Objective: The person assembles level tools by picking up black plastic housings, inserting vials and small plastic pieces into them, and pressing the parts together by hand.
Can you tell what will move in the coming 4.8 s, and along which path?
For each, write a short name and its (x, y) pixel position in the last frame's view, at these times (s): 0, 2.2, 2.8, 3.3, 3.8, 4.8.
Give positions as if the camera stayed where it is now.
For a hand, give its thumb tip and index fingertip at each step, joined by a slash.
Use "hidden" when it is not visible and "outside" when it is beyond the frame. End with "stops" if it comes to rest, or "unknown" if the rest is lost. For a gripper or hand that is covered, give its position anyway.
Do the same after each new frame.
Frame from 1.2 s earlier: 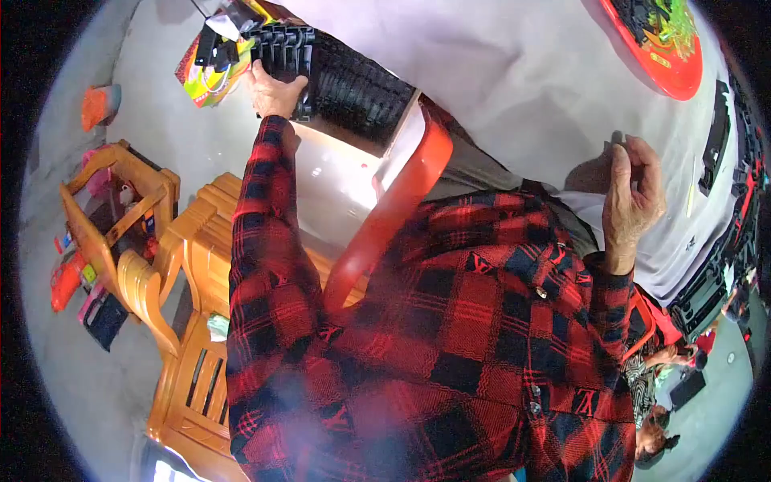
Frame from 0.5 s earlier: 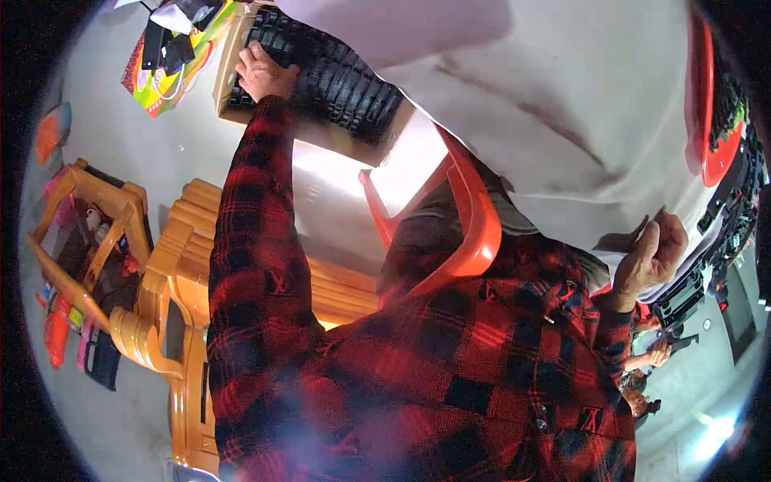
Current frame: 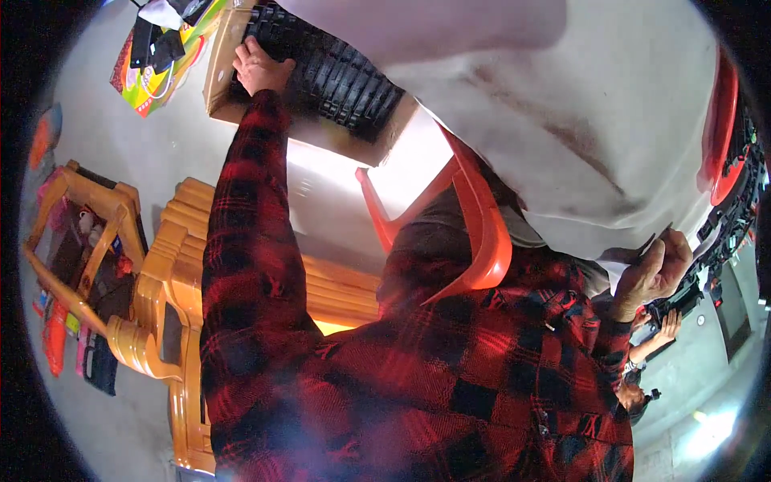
left hand: (290, 58)/(253, 34) (167, 64)/(147, 56) (515, 170)/(536, 156) (511, 161)/(536, 139) (513, 164)/(541, 141) (512, 173)/(539, 147)
right hand: (659, 242)/(669, 231) (644, 245)/(650, 239) (570, 176)/(578, 163) (554, 179)/(563, 162) (551, 187)/(559, 171) (543, 191)/(552, 175)

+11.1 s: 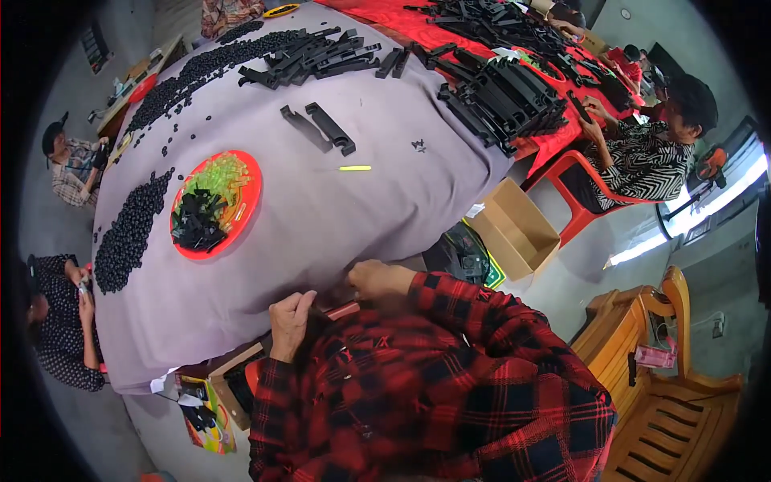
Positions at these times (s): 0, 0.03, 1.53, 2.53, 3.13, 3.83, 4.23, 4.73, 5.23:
black plastic level housing: (330, 128) (330, 128) (330, 128) (330, 128) (331, 122) (303, 150) (288, 228) (292, 216) (293, 210)
left hand: (311, 292)/(300, 309) (310, 292)/(299, 309) (308, 290)/(295, 309) (313, 292)/(306, 305) (316, 291)/(309, 305) (294, 283)/(270, 271) (272, 257)/(224, 235) (283, 255)/(263, 247) (329, 277)/(298, 247)
right hand: (359, 297)/(356, 288) (359, 298)/(356, 288) (358, 297)/(355, 288) (343, 219)/(338, 212) (344, 150)/(353, 129) (349, 151)/(343, 153) (332, 207)/(323, 203) (323, 171)/(312, 175) (292, 235)/(289, 232)

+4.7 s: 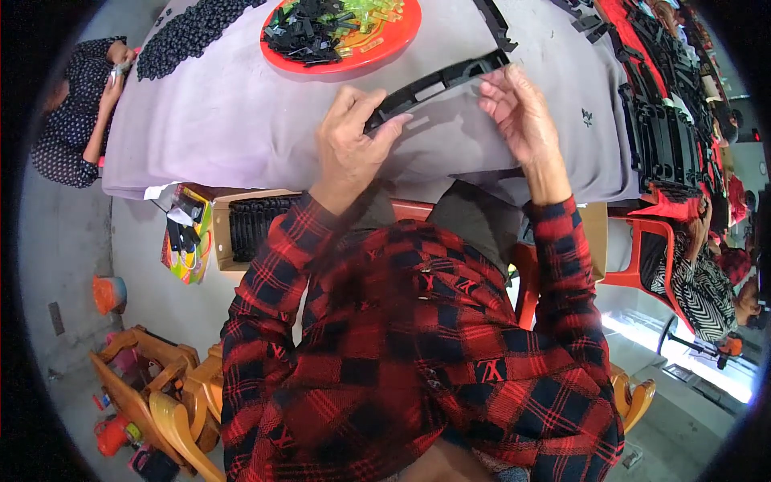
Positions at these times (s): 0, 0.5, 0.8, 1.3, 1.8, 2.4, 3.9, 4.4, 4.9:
black plastic level housing: (436, 86) (446, 81) (419, 93) (415, 110) (409, 112) (415, 111) (404, 116) (407, 116) (409, 110)
small green level vial: hidden hidden hidden hidden hidden (433, 84) (409, 113) (407, 113) hidden
left hand: (402, 120)/(384, 97) (438, 176)/(431, 124) (422, 147)/(418, 94) (385, 130)/(373, 103) (384, 133)/(375, 105) (384, 133)/(375, 105) (385, 139)/(375, 112) stops
right hand: (503, 68)/(480, 62) (428, 105)/(420, 100) (444, 121)/(435, 98) (413, 69)/(405, 54) (376, 46)/(378, 40) (447, 83)/(442, 78) (421, 107)/(421, 101) (422, 114)/(418, 105) (418, 136)/(411, 108)

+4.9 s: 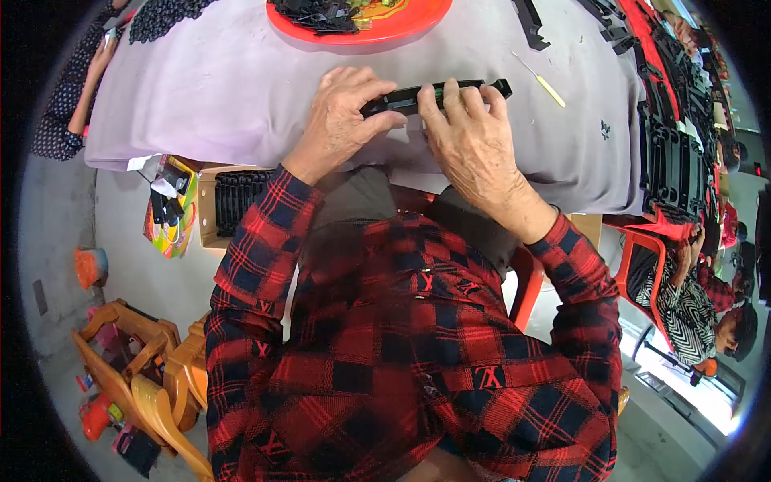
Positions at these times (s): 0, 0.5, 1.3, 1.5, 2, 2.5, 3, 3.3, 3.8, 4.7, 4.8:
black plastic level housing: (431, 96) (432, 97) (429, 102) (430, 97) (428, 95) (428, 95) (441, 99) (443, 99) (447, 104) (450, 96) (454, 97)
small green level vial: hidden hidden (425, 100) hidden hidden hidden (440, 97) (441, 99) (445, 101) hidden hidden
left hand: (397, 122)/(389, 92) (398, 122)/(392, 89) (401, 124)/(393, 92) (402, 121)/(395, 90) (401, 118)/(393, 87) (396, 118)/(388, 85) (407, 126)/(401, 93) (414, 128)/(413, 89) (419, 122)/(426, 93) (431, 112)/(420, 92) (433, 113)/(421, 94)
right hand: (437, 125)/(434, 94) (420, 124)/(432, 98) (435, 121)/(431, 106) (433, 116)/(433, 108) (426, 110)/(424, 100) (439, 111)/(432, 93) (496, 81)/(495, 74) (479, 92)/(478, 83) (435, 89)/(431, 83) (412, 77)/(416, 68) (413, 70)/(419, 64)

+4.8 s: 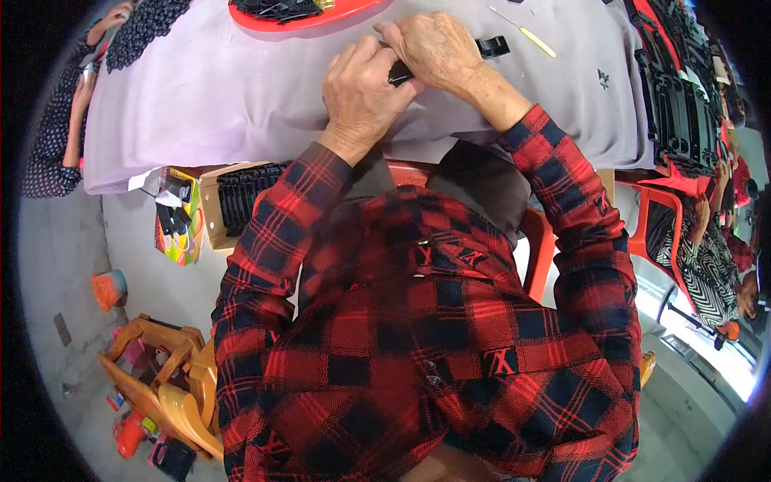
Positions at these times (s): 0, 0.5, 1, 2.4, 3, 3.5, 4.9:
left hand: (414, 79)/(397, 62) (419, 65)/(401, 51) (416, 73)/(397, 52) (413, 83)/(433, 66) (403, 92)/(420, 78) (412, 96)/(445, 74) (417, 89)/(414, 45)
right hand: (388, 41)/(394, 34) (389, 50)/(382, 20) (406, 9)/(408, 25) (438, 56)/(434, 53) (451, 55)/(443, 51) (446, 57)/(442, 55) (526, 39)/(530, 35)

